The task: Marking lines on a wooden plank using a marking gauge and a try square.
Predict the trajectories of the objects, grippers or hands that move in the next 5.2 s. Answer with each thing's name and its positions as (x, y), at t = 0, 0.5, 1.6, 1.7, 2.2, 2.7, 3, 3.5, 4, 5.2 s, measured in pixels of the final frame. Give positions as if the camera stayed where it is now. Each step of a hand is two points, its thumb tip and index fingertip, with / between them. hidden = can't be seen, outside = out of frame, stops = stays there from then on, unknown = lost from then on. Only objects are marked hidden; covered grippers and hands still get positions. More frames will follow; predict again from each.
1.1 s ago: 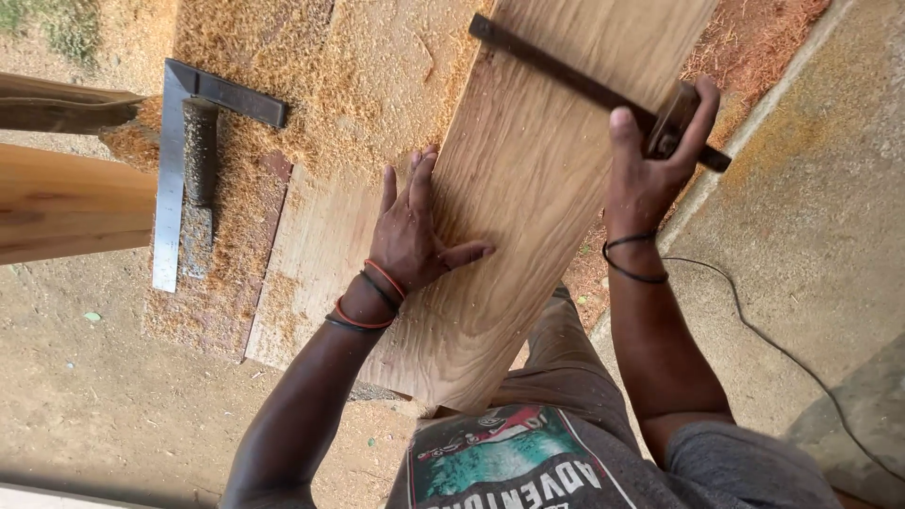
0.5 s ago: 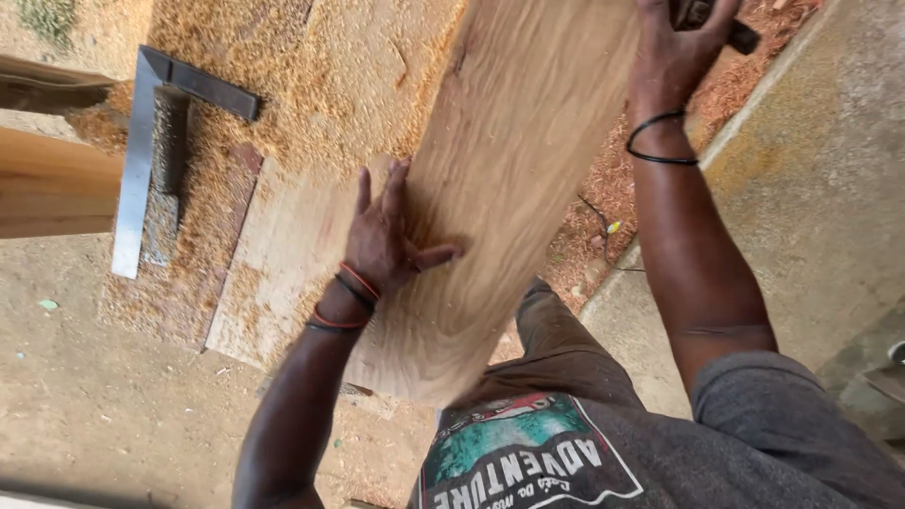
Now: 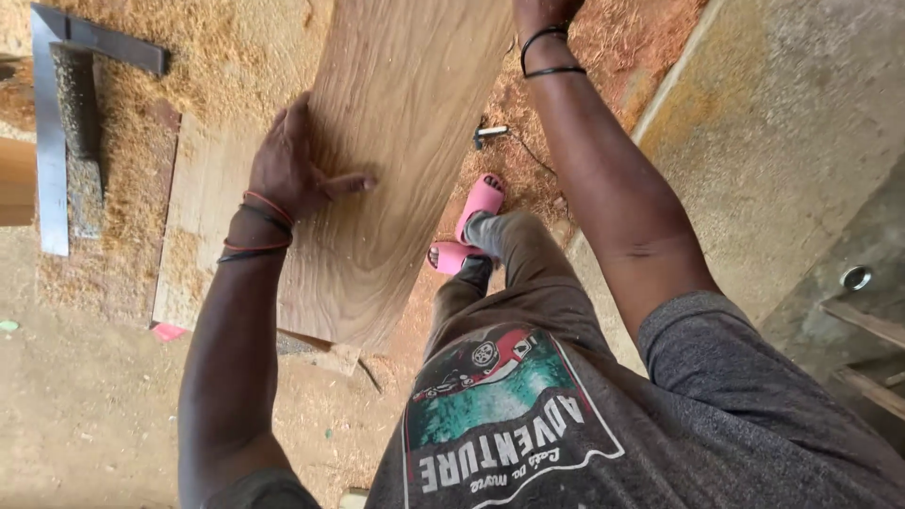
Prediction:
left hand: (371, 187)/(302, 89) (373, 177)/(306, 83) outside outside outside outside outside outside outside outside

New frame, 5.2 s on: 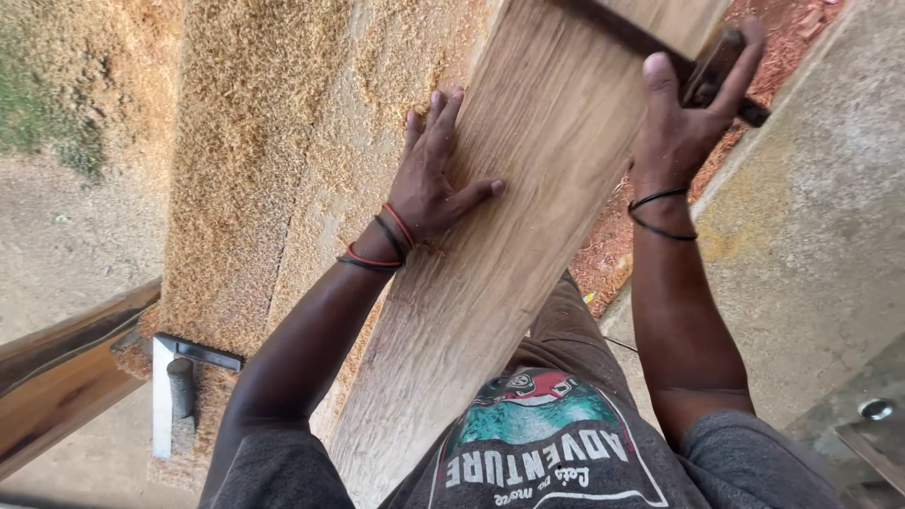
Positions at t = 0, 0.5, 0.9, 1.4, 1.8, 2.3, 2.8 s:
dark wooden marking gauge: (665, 55) (647, 57) (671, 29) outside outside outside outside
left hand: (501, 185)/(455, 89) (499, 186)/(453, 87) (514, 151)/(466, 59) (535, 95)/outside (537, 93)/outside (533, 97)/outside (528, 93)/outside
right hand: (654, 78)/(749, 34) (641, 79)/(737, 46) (664, 35)/outside outside outside outside outside

